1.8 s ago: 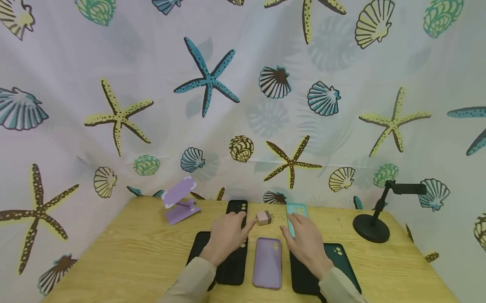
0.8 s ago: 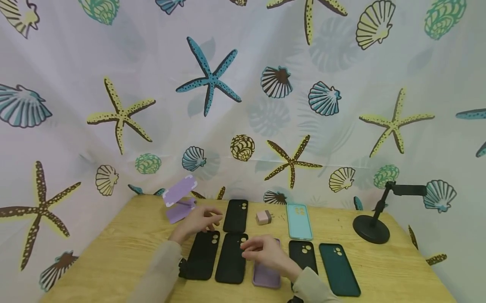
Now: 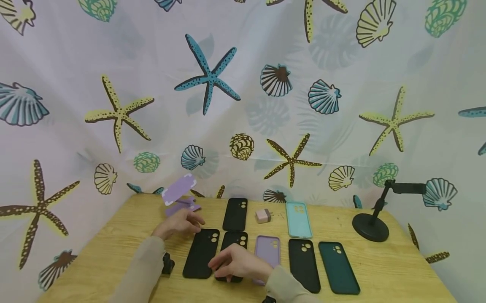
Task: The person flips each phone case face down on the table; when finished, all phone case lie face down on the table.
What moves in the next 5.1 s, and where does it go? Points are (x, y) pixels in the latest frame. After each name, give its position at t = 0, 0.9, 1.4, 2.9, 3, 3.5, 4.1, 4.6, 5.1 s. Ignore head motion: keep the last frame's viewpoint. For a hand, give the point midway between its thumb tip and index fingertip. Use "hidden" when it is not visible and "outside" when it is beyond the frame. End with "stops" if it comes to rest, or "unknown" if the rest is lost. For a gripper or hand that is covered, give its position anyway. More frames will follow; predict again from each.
left hand: (194, 219) (193, 223) (191, 218) (198, 209) (198, 210) (201, 212) (199, 218) (197, 222) (196, 224)
right hand: (203, 257) (200, 258) (196, 260) (192, 241) (192, 240) (194, 239) (198, 235) (201, 240) (199, 247)

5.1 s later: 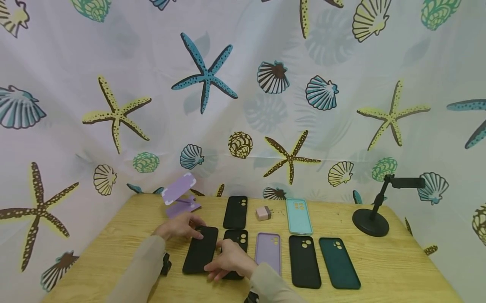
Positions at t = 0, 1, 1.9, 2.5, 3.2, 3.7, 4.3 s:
left hand: (196, 223) (198, 218) (213, 225) (214, 227) (216, 220) (220, 217) (227, 216)
right hand: (199, 246) (203, 244) (228, 253) (230, 253) (226, 252) (223, 242) (221, 242)

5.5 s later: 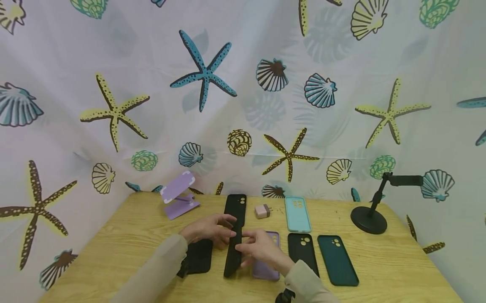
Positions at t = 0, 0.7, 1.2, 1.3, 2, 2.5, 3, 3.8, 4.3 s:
left hand: (224, 219) (220, 223) (218, 224) (218, 224) (214, 226) (213, 226) (212, 218) (212, 209) (214, 209)
right hand: (226, 230) (228, 230) (231, 233) (231, 233) (228, 235) (229, 235) (229, 230) (232, 213) (231, 214)

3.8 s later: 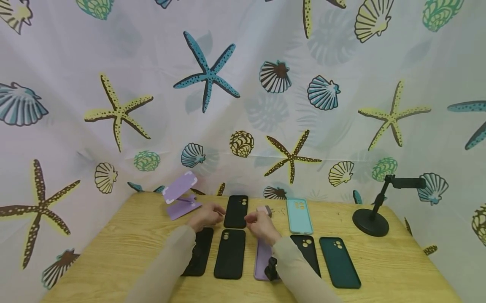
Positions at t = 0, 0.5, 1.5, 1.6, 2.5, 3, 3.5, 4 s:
left hand: (214, 210) (216, 209) (220, 198) (221, 198) (227, 201) (227, 206) (223, 209) (218, 211)
right hand: (234, 214) (233, 215) (230, 208) (230, 205) (230, 200) (229, 204) (233, 203) (233, 209)

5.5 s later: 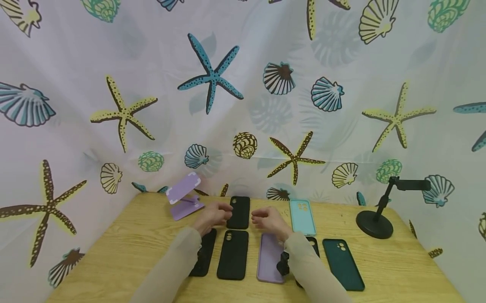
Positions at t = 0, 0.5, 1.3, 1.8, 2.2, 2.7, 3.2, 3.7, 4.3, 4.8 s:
left hand: (221, 205) (232, 214) (246, 234) (249, 239) (249, 237) (249, 231) (252, 227) (256, 226) (258, 230) (258, 236)
right hand: (240, 209) (251, 220) (271, 239) (268, 242) (267, 242) (261, 245) (256, 235) (253, 234) (256, 230) (264, 227)

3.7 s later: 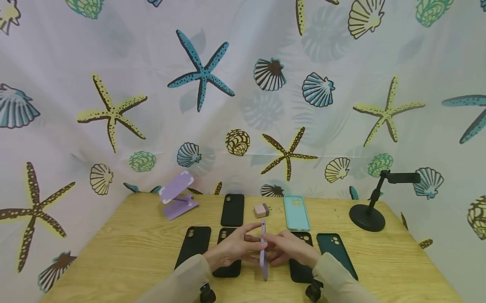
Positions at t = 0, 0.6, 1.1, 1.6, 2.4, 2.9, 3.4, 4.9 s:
left hand: (249, 224) (252, 227) (252, 234) (247, 237) (245, 235) (250, 218) (261, 210) (272, 213)
right hand: (247, 232) (250, 228) (258, 224) (262, 231) (262, 233) (266, 221) (279, 212) (288, 215)

